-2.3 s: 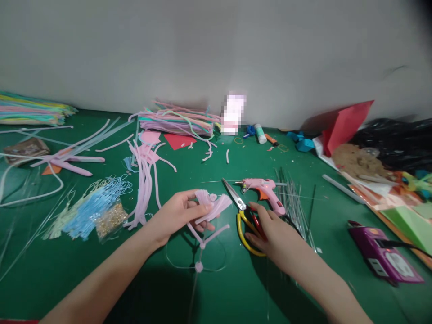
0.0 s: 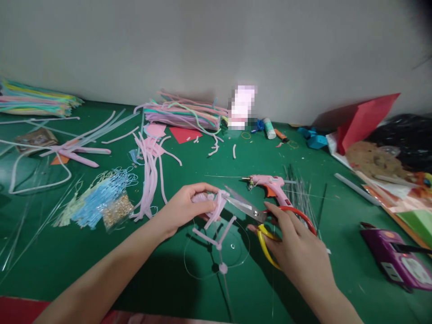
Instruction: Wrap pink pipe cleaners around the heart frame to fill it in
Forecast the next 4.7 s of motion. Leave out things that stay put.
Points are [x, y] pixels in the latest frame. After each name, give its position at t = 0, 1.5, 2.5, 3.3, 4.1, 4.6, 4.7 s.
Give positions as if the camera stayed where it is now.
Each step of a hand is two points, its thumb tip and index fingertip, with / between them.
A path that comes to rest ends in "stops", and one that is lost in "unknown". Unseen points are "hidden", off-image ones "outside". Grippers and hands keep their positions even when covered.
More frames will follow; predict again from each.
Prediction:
wire heart frame with pink pipe cleaners: [216, 229] [212, 230] [207, 225] [207, 230] [204, 231] stops
scissors with red and yellow handles: [267, 222] [259, 213] [255, 206] [254, 203] [251, 207] [255, 206] [259, 205]
left hand: [220, 204]/[221, 195] [220, 196]/[215, 200] [215, 191]/[212, 195] [219, 198]/[217, 200] [217, 200]/[218, 203] [218, 200]/[216, 204] [220, 205]/[217, 205]
right hand: [259, 224]/[266, 205] [259, 207]/[267, 210] [246, 207]/[260, 200] [254, 204]/[255, 185] [247, 207]/[259, 201] [252, 207]/[267, 204] [257, 206]/[269, 206]

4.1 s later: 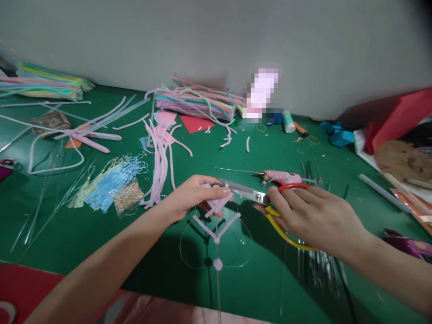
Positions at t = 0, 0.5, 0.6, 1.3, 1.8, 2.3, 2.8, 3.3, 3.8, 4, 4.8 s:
wire heart frame with pink pipe cleaners: [217, 224] [216, 225] [217, 225] [221, 228] [223, 228] [224, 229] [223, 232] [223, 233] [223, 231] [224, 228] [223, 222]
scissors with red and yellow handles: [271, 203] [275, 202] [278, 202] [262, 218] stops
short pink pipe cleaner piece: hidden hidden hidden hidden [253, 208] [245, 229] stops
left hand: [233, 193]/[232, 197] [234, 193]/[230, 197] [236, 199]/[231, 198] [238, 201]/[234, 184] [236, 199]/[231, 198] [237, 200]/[233, 199] [238, 206]/[229, 209] [239, 208]/[232, 206] [237, 214]/[229, 212] [240, 211]/[230, 208] [242, 206]/[242, 204]
right hand: [265, 203]/[277, 197] [270, 203]/[287, 201] [274, 202]/[288, 203] [232, 190]/[233, 205] [261, 188]/[263, 203] [243, 196]/[246, 207] [238, 200]/[243, 208] [237, 201]/[238, 209] [235, 200]/[236, 209] [234, 202]/[238, 208] [236, 200]/[239, 206]

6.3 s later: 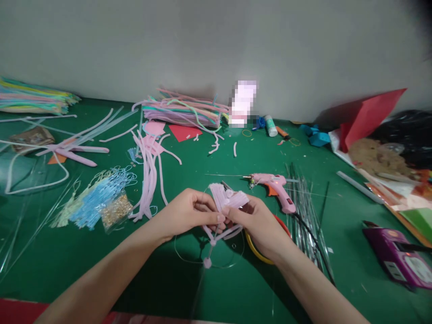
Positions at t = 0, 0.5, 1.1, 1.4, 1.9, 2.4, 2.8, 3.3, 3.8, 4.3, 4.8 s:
wire heart frame with pink pipe cleaners: [217, 226] [221, 224] [223, 230] [222, 236] [215, 219] [214, 221] [211, 226] [215, 227] [217, 236] [221, 237] [218, 240]
left hand: [229, 225]/[223, 222] [230, 211]/[222, 221] [234, 223]/[239, 219] [236, 228]/[236, 229] [217, 195]/[198, 202] [222, 209]/[216, 210] [227, 217]/[219, 224] [229, 219]/[223, 221] [222, 200]/[215, 204] [221, 202]/[214, 205] [221, 200]/[214, 208]
right hand: [219, 212]/[222, 211] [222, 205]/[223, 211] [237, 213]/[228, 211] [237, 219]/[223, 210] [254, 180]/[234, 188] [235, 194]/[234, 209] [225, 202]/[231, 212] [224, 201]/[228, 206] [216, 207]/[219, 210] [219, 206]/[221, 208] [221, 210]/[222, 213]

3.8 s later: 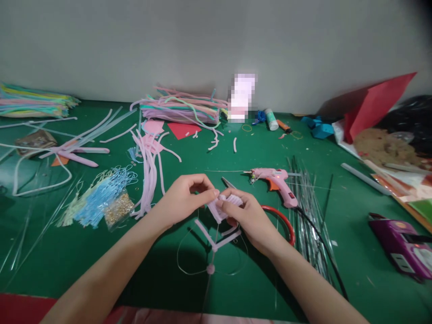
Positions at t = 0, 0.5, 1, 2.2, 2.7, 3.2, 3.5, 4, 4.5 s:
wire heart frame with pink pipe cleaners: [217, 230] [220, 232] [217, 234] [218, 237] [218, 237] [212, 237] [212, 240] [212, 239] [211, 236]
left hand: [220, 196]/[214, 200] [219, 197]/[213, 201] [219, 195]/[212, 203] [217, 198]/[214, 207] [222, 207]/[217, 212] [219, 206]/[215, 210] [219, 199]/[215, 209] [220, 206]/[218, 208] [218, 206]/[216, 210]
right hand: [214, 203]/[218, 205] [218, 201]/[220, 204] [220, 206]/[221, 208] [219, 204]/[218, 207] [229, 208]/[229, 211] [220, 208]/[223, 210] [221, 209]/[224, 211] [219, 208]/[222, 212] [226, 194]/[226, 203]

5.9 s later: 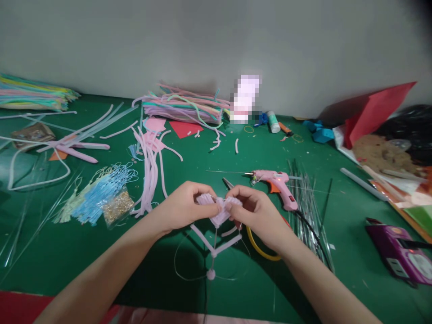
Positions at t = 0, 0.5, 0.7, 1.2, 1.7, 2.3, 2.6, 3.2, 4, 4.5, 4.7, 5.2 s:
wire heart frame with pink pipe cleaners: [215, 233] [221, 233] [218, 229] [225, 219] [219, 225] [213, 225] [220, 234] [216, 227] [216, 241] stops
scissors with red and yellow handles: [252, 218] [252, 218] [252, 218] [252, 218] [252, 218] [252, 214] [265, 214] [284, 205] [283, 209] [291, 202] [295, 200] [290, 201]
left hand: [224, 210]/[217, 212] [224, 209]/[218, 214] [222, 203]/[216, 210] [213, 177]/[223, 186] [224, 192]/[220, 196] [223, 194]/[217, 196] [229, 220]/[228, 208] [230, 212]/[228, 197] [236, 228]/[232, 212] [234, 228]/[233, 210] [232, 223]/[232, 204] [232, 219]/[233, 209]
right hand: [224, 209]/[226, 206] [222, 206]/[225, 207] [221, 202]/[224, 198] [231, 196]/[221, 190] [227, 197]/[226, 197] [266, 237]/[260, 209] [265, 231]/[258, 208] [274, 221]/[284, 191] [289, 206]/[271, 193] [307, 194]/[279, 184] [310, 193]/[283, 182] [307, 196]/[279, 185]

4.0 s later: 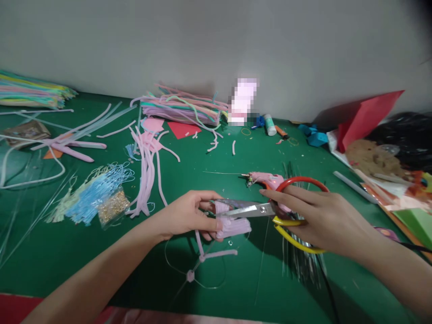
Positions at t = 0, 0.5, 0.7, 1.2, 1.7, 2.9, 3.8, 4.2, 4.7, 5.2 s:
wire heart frame with pink pipe cleaners: [211, 241] [211, 242] [209, 239] [209, 242] [210, 241] [205, 237] [195, 232] [196, 233] [195, 230] [201, 230]
scissors with red and yellow handles: [277, 211] [285, 203] [289, 202] [284, 203] [278, 202] [269, 199] [259, 192] [262, 193] [244, 213] [244, 216]
left hand: [230, 228]/[227, 213] [229, 229]/[229, 211] [227, 223]/[227, 205] [227, 220]/[228, 210] [225, 218]/[224, 210] [220, 212]/[216, 211] [210, 207]/[208, 205] [213, 203]/[213, 204] [212, 197]/[208, 204] [216, 198]/[211, 204]
right hand: [283, 208]/[265, 194] [300, 196]/[274, 185] [303, 195]/[277, 184] [300, 198]/[273, 187] [285, 199]/[270, 186] [280, 188]/[268, 181] [266, 188]/[258, 187] [257, 197]/[267, 193] [245, 210]/[245, 204] [218, 204]/[217, 211]

